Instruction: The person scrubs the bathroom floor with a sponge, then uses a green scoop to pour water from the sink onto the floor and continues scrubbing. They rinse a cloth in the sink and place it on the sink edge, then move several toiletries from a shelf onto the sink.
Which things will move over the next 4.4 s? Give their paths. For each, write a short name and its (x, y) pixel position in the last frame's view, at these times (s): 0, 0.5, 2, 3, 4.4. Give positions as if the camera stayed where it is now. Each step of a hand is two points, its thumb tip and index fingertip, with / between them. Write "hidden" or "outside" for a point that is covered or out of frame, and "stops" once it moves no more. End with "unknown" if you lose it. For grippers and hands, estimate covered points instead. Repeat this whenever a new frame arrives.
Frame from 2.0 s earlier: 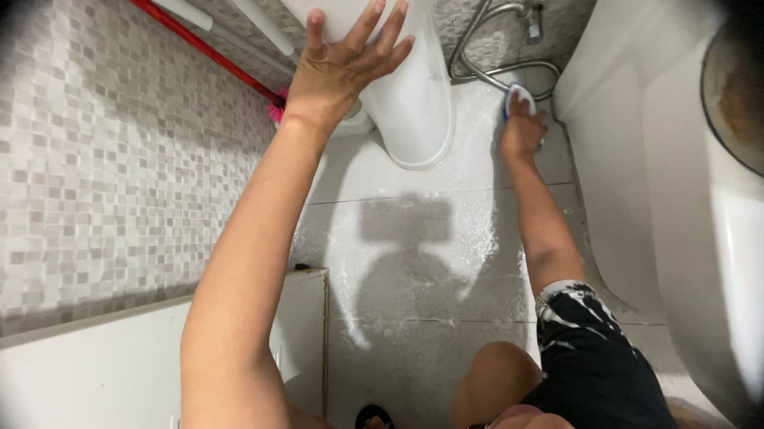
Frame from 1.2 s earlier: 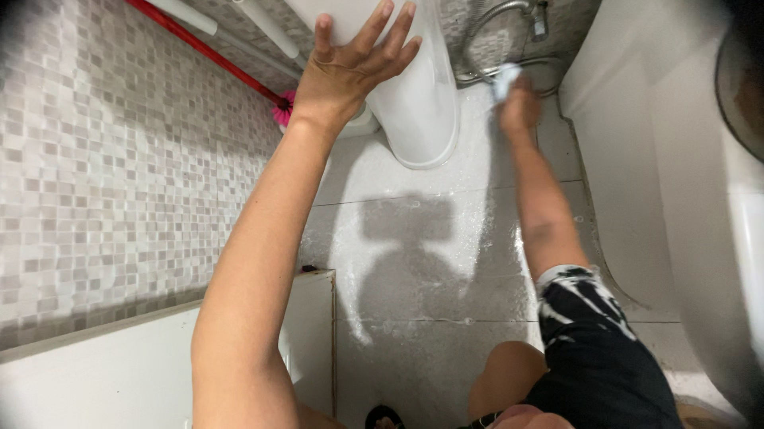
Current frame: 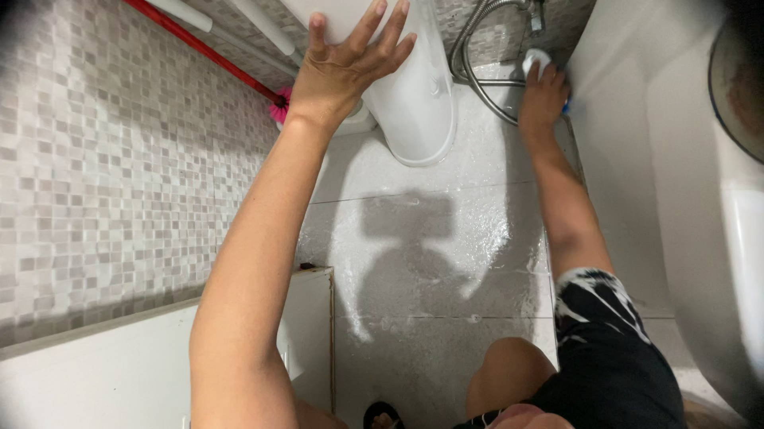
blue and white scrub brush: (543, 79) (516, 97) (547, 155) (545, 235) (397, 353)
left hand: (345, 44)/(407, 32) (341, 48)/(396, 37) (333, 67)/(398, 50) (393, 329)/(412, 293) (287, 399)/(286, 376)
right hand: (533, 88)/(541, 63) (510, 103)/(529, 83) (532, 161)/(545, 151) (527, 249)/(552, 229) (412, 369)/(400, 347)

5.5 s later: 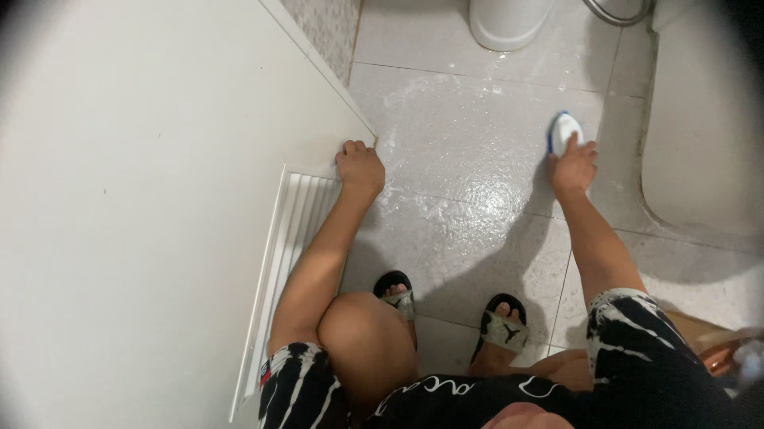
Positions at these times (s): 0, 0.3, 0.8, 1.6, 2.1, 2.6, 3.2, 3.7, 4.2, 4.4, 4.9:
blue and white scrub brush: (566, 137) (478, 160) (438, 179) (526, 195) (540, 210) (559, 190) (474, 160) (560, 144) (411, 121) (408, 97) (530, 79)
left hand: (372, 167)/(364, 157) (379, 154)/(367, 147) (379, 158)/(365, 148) (409, 155)/(407, 147) (428, 153)/(427, 144) (422, 153)/(421, 145) (407, 155)/(406, 148) (395, 151)/(393, 147) (396, 151)/(392, 150) (390, 148)/(388, 148) (388, 149)/(385, 145)
right hand: (550, 154)/(578, 130) (462, 177)/(483, 156) (439, 197)/(435, 178) (512, 212)/(532, 193) (523, 224)/(544, 207) (541, 204)/(564, 188) (468, 178)/(479, 156) (539, 160)/(565, 139) (415, 141)/(412, 118) (414, 116)/(408, 95) (524, 94)/(532, 75)

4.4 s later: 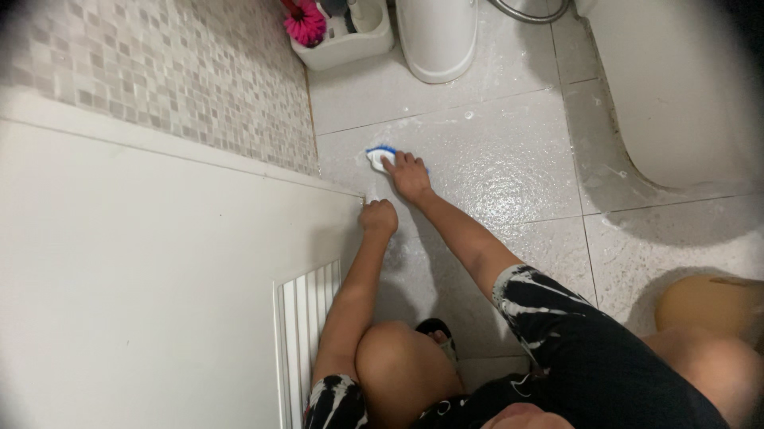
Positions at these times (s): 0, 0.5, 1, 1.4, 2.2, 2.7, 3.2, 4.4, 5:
blue and white scrub brush: (384, 160) (491, 98) (592, 167) (614, 139) (634, 175) (549, 172) (592, 195) (616, 198) (647, 194)
left hand: (386, 209)/(384, 208) (384, 209)/(380, 206) (423, 195)/(422, 192) (432, 187)/(432, 184) (433, 184)/(434, 178) (438, 189)/(440, 181) (427, 197)/(428, 189) (442, 193)/(444, 186) (438, 193)/(440, 188)
right hand: (397, 174)/(384, 158) (490, 116)/(490, 97) (575, 189)/(594, 163) (588, 152)/(614, 132) (608, 188)/(636, 164) (524, 182)/(546, 161) (565, 205)/(587, 183) (581, 209)/(614, 194) (613, 203)/(649, 187)

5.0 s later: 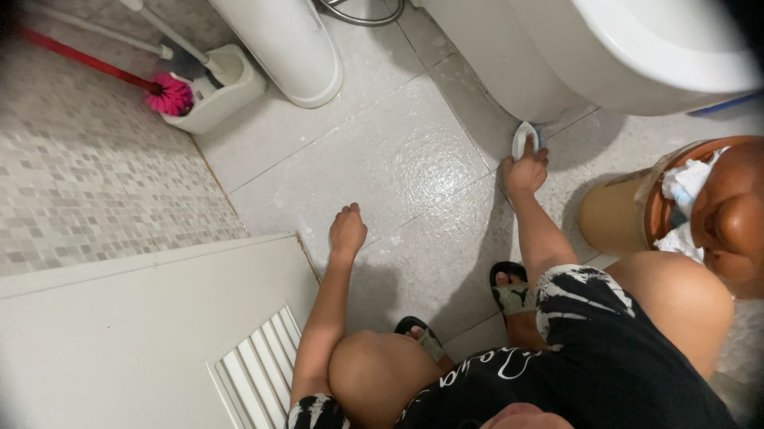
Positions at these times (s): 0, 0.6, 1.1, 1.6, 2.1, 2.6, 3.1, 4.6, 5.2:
blue and white scrub brush: (526, 143) (376, 211) (512, 135) (525, 14) stops
left hand: (355, 218)/(356, 211) (348, 215)/(347, 207) (329, 202)/(331, 192) (305, 131)/(309, 105) (197, 80)/(198, 26) (153, 106)/(153, 63) (78, 30)/(81, 5) outside outside
right hand: (509, 159)/(531, 133) (389, 230)/(378, 203) (475, 138)/(483, 125) (343, 31)/(347, 28) unknown

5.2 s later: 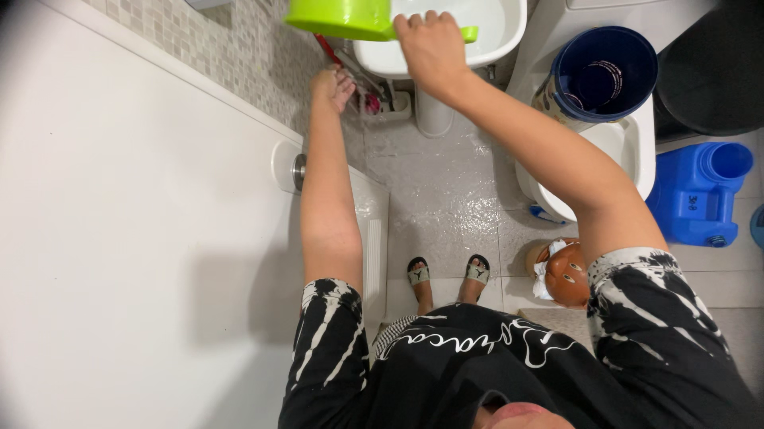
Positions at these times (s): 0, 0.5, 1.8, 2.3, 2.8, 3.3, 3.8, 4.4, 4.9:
green plastic water scoop: (344, 14) outside outside outside (463, 2) outside outside (505, 174) (476, 118)
left hand: (335, 62)/(342, 59) (384, 71)/(384, 57) (411, 92)/(414, 56) (409, 93)/(413, 58) (408, 95)/(413, 61) (406, 94)/(412, 61) (411, 92)/(416, 60) (417, 92)/(417, 58) (418, 91)/(419, 58)
right hand: (417, 43)/(410, 30) (524, 6)/outside (523, 6)/(519, 13) (530, 8)/(524, 11) (518, 10)/outside outside (578, 36)/(596, 4) (558, 178)/(548, 154) (498, 127)/(509, 122)

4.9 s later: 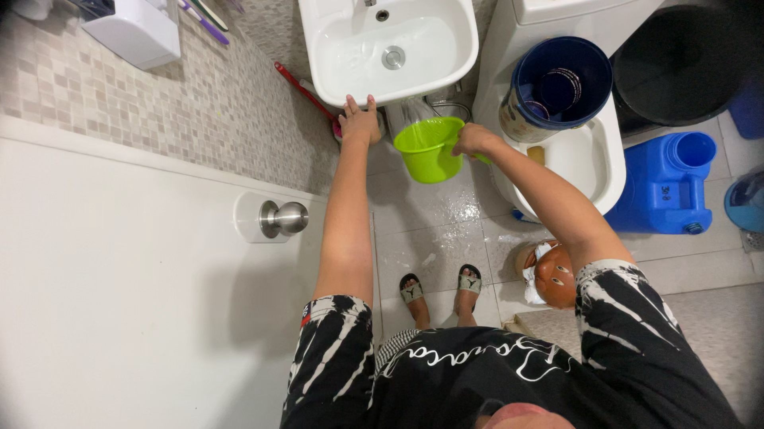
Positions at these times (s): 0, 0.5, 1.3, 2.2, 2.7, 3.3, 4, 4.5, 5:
green plastic water scoop: (431, 149) (425, 210) (398, 167) (426, 135) (433, 27) (414, 24) (391, 44) (408, 44) (437, 42)
right hand: (454, 156)/(463, 150) (452, 217)/(454, 199) (441, 190)/(441, 182) (482, 168)/(465, 164) (491, 76)/(490, 53) (486, 48)/(470, 40) (451, 53)/(433, 46) (464, 37)/(463, 19) (508, 52)/(527, 32)

